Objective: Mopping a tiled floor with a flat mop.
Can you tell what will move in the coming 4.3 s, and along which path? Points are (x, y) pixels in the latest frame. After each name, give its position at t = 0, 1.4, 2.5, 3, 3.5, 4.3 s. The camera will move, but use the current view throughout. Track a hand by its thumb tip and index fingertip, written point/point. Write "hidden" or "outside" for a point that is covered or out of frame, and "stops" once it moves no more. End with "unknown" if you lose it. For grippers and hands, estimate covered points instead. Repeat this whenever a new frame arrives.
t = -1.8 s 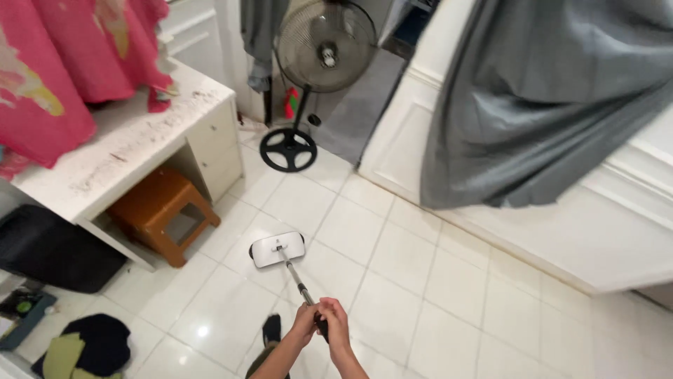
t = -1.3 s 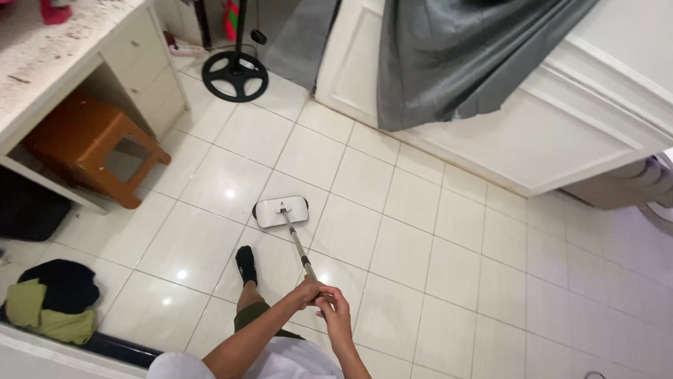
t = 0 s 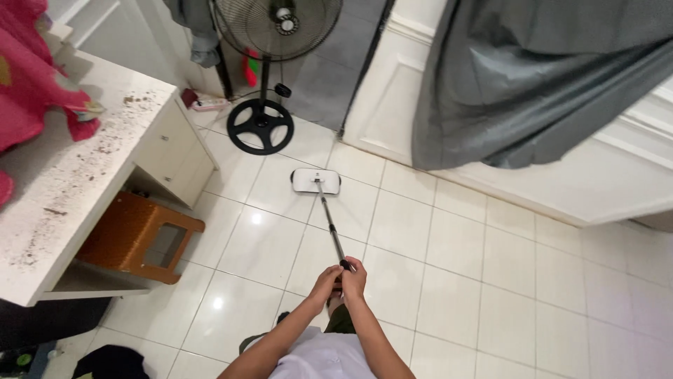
white flat mop with metal handle: (317, 182) (317, 135) (331, 241) (359, 294) (375, 326) (378, 259)
left hand: (340, 268)/(342, 267) (323, 207)/(325, 211) (349, 307)/(351, 302) outside outside (389, 343)/(391, 351)
right hand: (341, 268)/(342, 258) (338, 203)/(339, 189) (355, 330)/(354, 306) outside outside (382, 367)/(384, 361)

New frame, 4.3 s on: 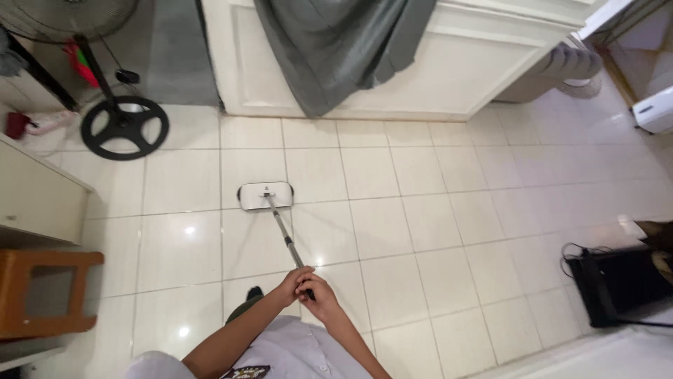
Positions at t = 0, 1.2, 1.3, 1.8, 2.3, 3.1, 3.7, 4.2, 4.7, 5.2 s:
white flat mop with metal handle: (267, 196) (246, 103) (244, 93) (244, 80) (246, 85) (250, 132) (280, 164) (302, 136) (315, 95) (307, 91)
left hand: (309, 267)/(313, 272) (262, 147)/(269, 152) (262, 136)/(268, 141) (259, 102)/(265, 110) (263, 117)/(269, 116) (265, 206)/(272, 204) (289, 243)/(293, 246) (314, 220)/(311, 210) (332, 152)/(331, 153) (322, 137)/(316, 136)
right hand: (301, 287)/(301, 281) (261, 159)/(257, 153) (261, 147)/(257, 141) (257, 101)/(253, 101) (265, 118)/(264, 118) (267, 206)/(268, 200) (292, 242)/(298, 238) (299, 216)/(294, 219) (327, 169)/(319, 171) (315, 151)/(309, 155)

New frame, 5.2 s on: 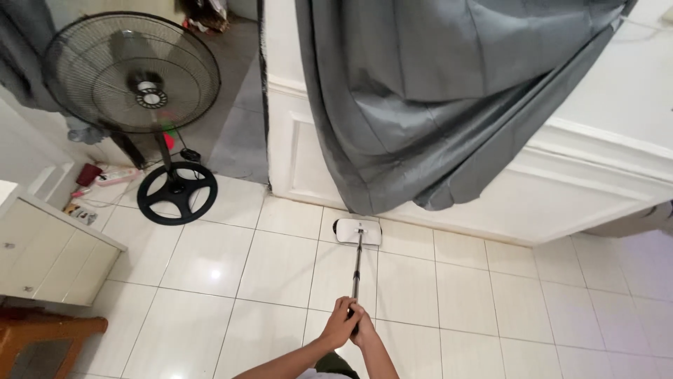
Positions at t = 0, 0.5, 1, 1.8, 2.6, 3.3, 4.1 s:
white flat mop with metal handle: (359, 233) (312, 262) (212, 304) (192, 337) (288, 314) (292, 244) (300, 225)
left hand: (361, 309)/(356, 297) (311, 352)/(309, 342) outside outside outside (245, 357)/(260, 352) (233, 303)/(245, 291)
right hand: (353, 301)/(345, 301) (305, 337)/(296, 340) outside outside outside (318, 317)/(318, 322) (327, 257)/(324, 261)

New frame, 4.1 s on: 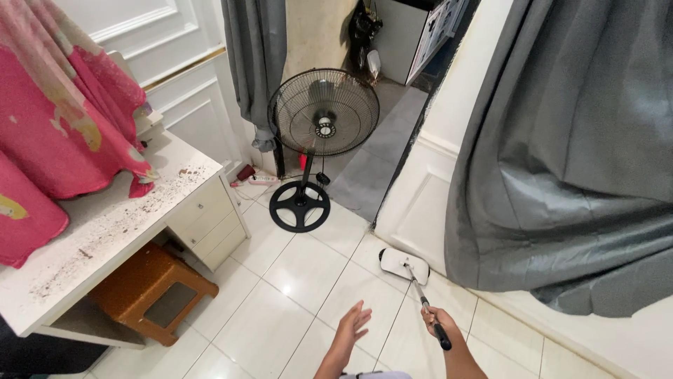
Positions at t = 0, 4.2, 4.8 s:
white flat mop with metal handle: (406, 266) outside outside
left hand: (355, 308)/(360, 304) outside outside
right hand: (425, 308)/(421, 310) outside outside

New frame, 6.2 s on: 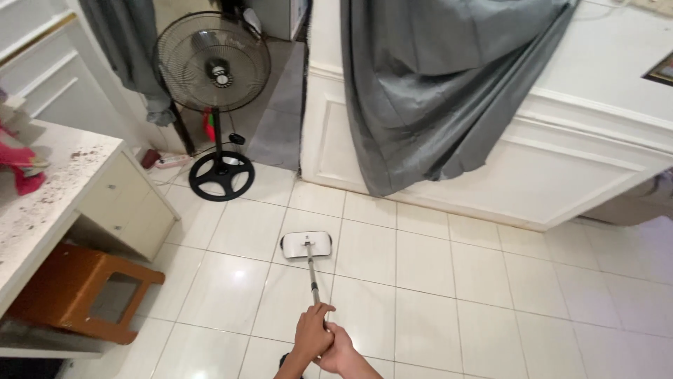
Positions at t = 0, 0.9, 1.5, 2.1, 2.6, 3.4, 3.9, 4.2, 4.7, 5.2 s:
white flat mop with metal handle: (307, 245) (308, 209) (316, 181) (316, 180) (310, 201) (317, 244) (323, 284) (348, 307) (399, 346) (413, 348)
left hand: (326, 330)/(334, 310) (324, 262)/(325, 254) (347, 206)/(345, 204) (353, 207)/(347, 211) (340, 246)/(332, 251) (353, 328)/(342, 336) outside outside outside outside
right hand: (328, 324)/(315, 324) (321, 261)/(309, 264) (338, 216)/(324, 224) (340, 222)/(332, 227) (331, 254)/(323, 259) (350, 327)/(344, 331) outside/(362, 377) outside outside outside

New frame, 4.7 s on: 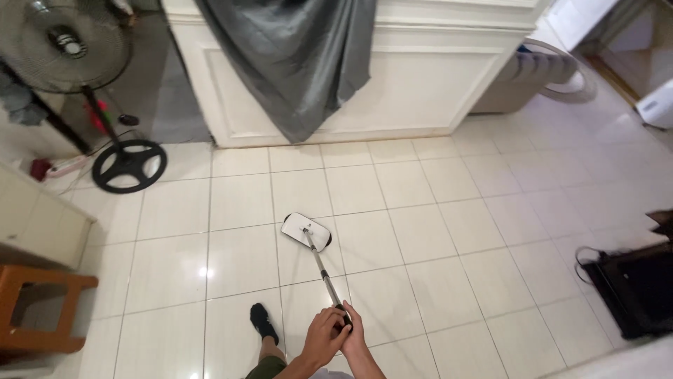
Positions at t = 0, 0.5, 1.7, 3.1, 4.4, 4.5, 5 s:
white flat mop with metal handle: (307, 233) (323, 232) (314, 225) (312, 178) (323, 153) (321, 143) (316, 166)
left hand: (348, 327)/(340, 326) (362, 329)/(363, 320) (336, 336)/(337, 322) (300, 266)/(309, 254) unknown
right hand: (346, 301)/(335, 307) (365, 301)/(361, 312) (330, 304)/(331, 312) (321, 243)/(318, 249) (336, 211)/(329, 217) (334, 204)/(330, 207) (321, 223)/(321, 229)

